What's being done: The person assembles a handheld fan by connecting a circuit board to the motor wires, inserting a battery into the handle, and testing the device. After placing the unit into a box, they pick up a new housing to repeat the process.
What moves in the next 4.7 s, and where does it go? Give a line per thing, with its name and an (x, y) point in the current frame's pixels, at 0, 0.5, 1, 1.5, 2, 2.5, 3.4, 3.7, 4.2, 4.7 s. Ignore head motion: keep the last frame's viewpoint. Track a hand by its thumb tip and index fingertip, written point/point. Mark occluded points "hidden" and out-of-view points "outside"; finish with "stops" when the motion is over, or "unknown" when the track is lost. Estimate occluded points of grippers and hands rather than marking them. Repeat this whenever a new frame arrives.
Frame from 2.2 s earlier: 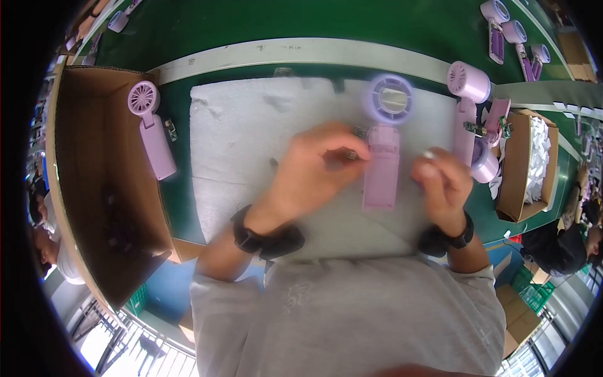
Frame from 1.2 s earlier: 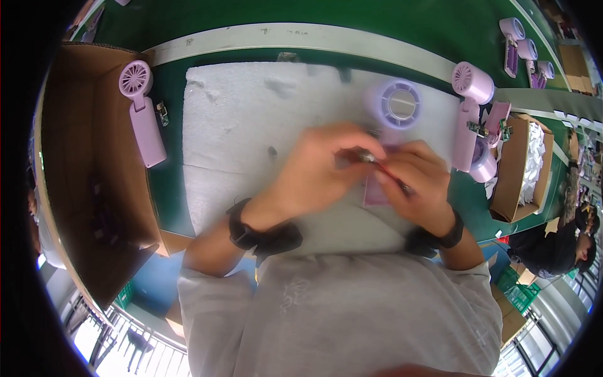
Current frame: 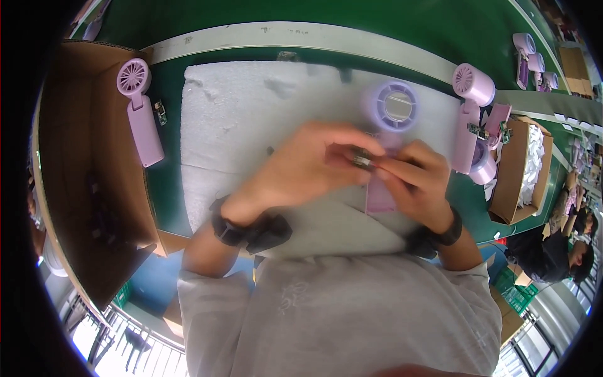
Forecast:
small green circuit board: (361, 158) (362, 154) (363, 157) (366, 150) (368, 154) (371, 150) (386, 158) (391, 155) stops
purple battery pack: (408, 183) (403, 185) (402, 185) hidden hidden hidden (409, 174) (412, 172) (412, 174) (417, 173)
left hand: (364, 172)/(379, 155) (354, 173)/(376, 145) (355, 171)/(376, 150) (359, 175)/(376, 141) (360, 172)/(371, 145) (362, 169)/(379, 140) (367, 169)/(393, 145) (365, 164)/(383, 148) (365, 164)/(381, 150) (362, 164)/(381, 153)
right hand: (377, 171)/(379, 164) (373, 173)/(376, 167) (380, 172)/(377, 163) (383, 172)/(382, 164) (386, 172)/(384, 164) (385, 171)/(384, 164) (383, 166)/(398, 144) (382, 163)/(399, 139) (384, 166)/(392, 142) (389, 163)/(395, 142)

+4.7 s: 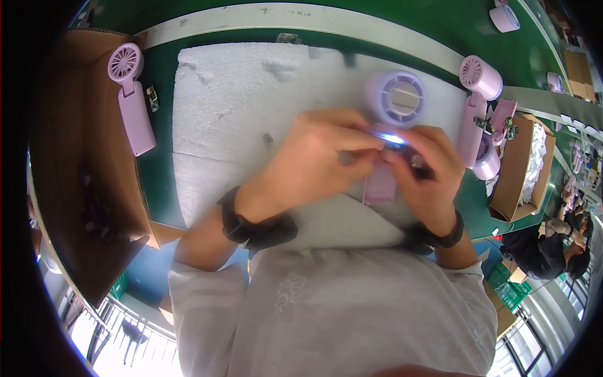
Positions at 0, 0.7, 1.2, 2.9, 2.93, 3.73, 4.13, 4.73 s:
small green circuit board: (392, 143) (385, 147) (384, 144) (360, 119) (360, 118) (327, 78) (324, 79) (324, 63)
purple battery pack: (418, 165) (414, 173) (416, 173) (388, 135) (389, 135) (355, 95) (357, 100) (349, 81)
left hand: (361, 153)/(382, 142) (363, 156)/(389, 133) (362, 151)/(391, 130) (347, 128)/(370, 114) (347, 127)/(370, 114) (318, 88)/(334, 72) (320, 86)/(335, 68) (318, 74)/(335, 57)
right hand: (389, 153)/(397, 132) (390, 155)/(397, 143) (390, 154)/(399, 141) (400, 151)/(406, 146) (400, 150)/(406, 145) (367, 117)/(370, 115) (368, 114)/(376, 115) (364, 98)/(369, 89)

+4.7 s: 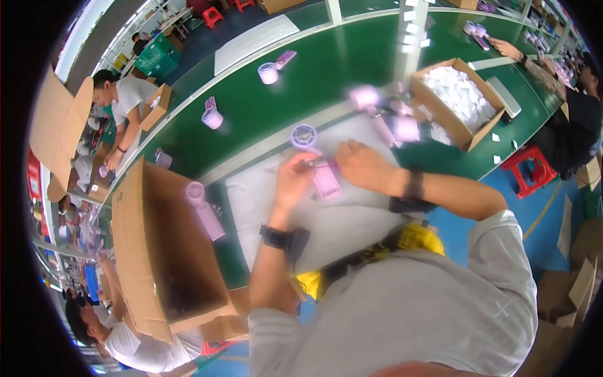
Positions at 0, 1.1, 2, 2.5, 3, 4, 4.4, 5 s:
pink handheld fan: (316, 159) (316, 159) (316, 159) (322, 160) (321, 161) (323, 164) (346, 169) (380, 148)
small green circuit board: (314, 163) (326, 180) (332, 179) (335, 177) (334, 176) (333, 179) (347, 184) hidden
purple battery pack: (334, 164) (352, 178) (352, 169) (343, 193) (342, 192) (340, 192) (366, 198) (399, 171)
left hand: (314, 172)/(317, 156) (322, 190)/(326, 173) (328, 190)/(329, 172) (329, 189)/(330, 172) (328, 189)/(332, 168) (338, 200)/(335, 173) (356, 193)/(352, 169) (381, 172)/(379, 149)
right hand: (349, 168)/(348, 161) (356, 192)/(340, 172) (371, 182)/(341, 161) (360, 217)/(337, 186) (361, 216)/(343, 190) (353, 208)/(343, 183) (352, 187)/(355, 175) (393, 182)/(379, 164)

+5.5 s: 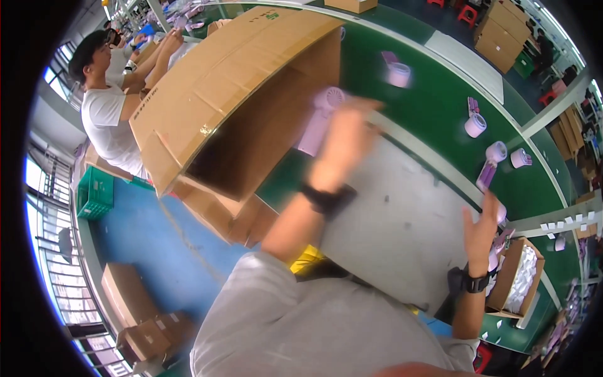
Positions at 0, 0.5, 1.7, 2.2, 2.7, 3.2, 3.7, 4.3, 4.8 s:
pink handheld fan: (319, 119) (340, 115) (428, 215) (428, 215) (428, 215) (406, 208) (425, 213) (440, 219) (440, 219)
small green circuit board: (336, 120) (336, 120) (336, 120) (336, 120) (336, 120) (379, 169) (409, 206) (420, 219) (424, 216)
purple battery pack: hidden hidden hidden hidden (336, 138) (462, 220) (465, 215) (466, 238) (472, 226)
left hand: (379, 131)/(376, 110) (335, 127)/(329, 123) (244, 148)/(227, 136) (245, 147)/(234, 127) (333, 165)/(334, 136) (388, 218)/(406, 197) (407, 222)/(410, 205) (410, 235)/(423, 225) (401, 223)/(417, 225)
right hand: (461, 212)/(476, 194) (435, 222)/(442, 212) (442, 226)/(454, 206) (437, 222)/(448, 206) (432, 234)/(429, 226) (424, 222)/(422, 225) (445, 225)/(456, 207) (483, 232)/(477, 214) (473, 231)/(478, 205)

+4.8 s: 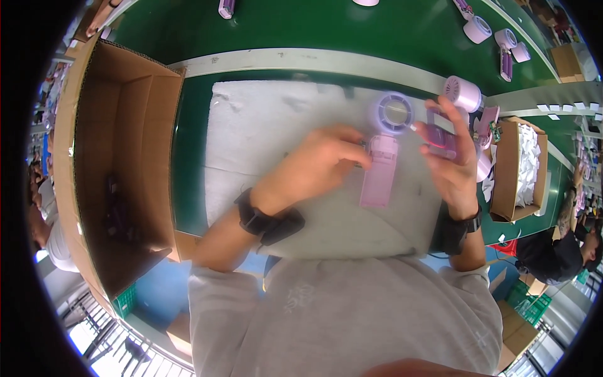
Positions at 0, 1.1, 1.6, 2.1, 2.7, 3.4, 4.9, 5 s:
small green circuit board: (366, 149) (369, 159) (363, 163) (370, 152) (368, 155) (366, 155) (390, 155) (390, 158)
purple battery pack: (441, 135) (397, 182) (420, 175) (409, 185) (409, 180) (411, 179) (411, 172) (411, 174)
left hand: (348, 162)/(367, 158) (375, 176)/(379, 161) (365, 176)/(374, 167) (375, 167)/(372, 165) (369, 168)/(368, 165) (364, 172)/(372, 155) (368, 163)/(382, 149) (369, 164)/(383, 150)
right hand: (443, 145)/(440, 99) (384, 175)/(389, 170) (382, 175)/(398, 166) (380, 176)/(388, 164) (384, 169)/(384, 160) (385, 171)/(388, 164) (383, 162)/(389, 142) (382, 164)/(387, 143)

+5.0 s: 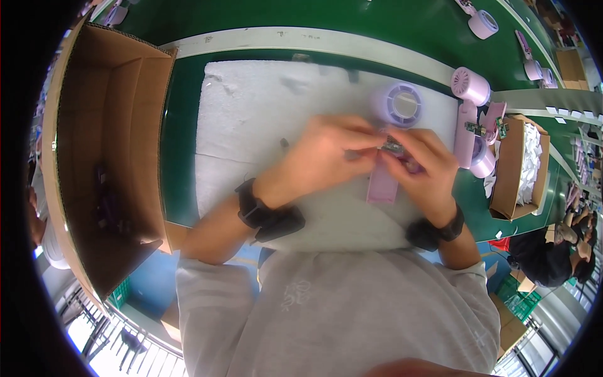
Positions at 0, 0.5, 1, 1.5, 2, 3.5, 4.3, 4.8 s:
small green circuit board: (392, 147) (393, 146) (392, 144) (390, 145) (388, 149) (367, 139) (345, 134) (350, 123)
purple battery pack: (413, 165) (412, 162) (415, 164) (422, 161) (419, 165) (399, 165) (367, 156) (373, 148)
left hand: (369, 153)/(385, 139) (369, 153)/(385, 141) (371, 153)/(387, 136) (374, 161)/(390, 133) (373, 162)/(387, 136) (357, 150)/(383, 134) (332, 144)/(355, 130) (340, 131)/(360, 118)
right hand: (383, 153)/(390, 131) (386, 152)/(390, 132) (388, 153)/(394, 133) (395, 152)/(404, 138) (394, 154)/(400, 141) (399, 184)/(404, 160) (384, 180)/(386, 173) (387, 161)/(392, 161)

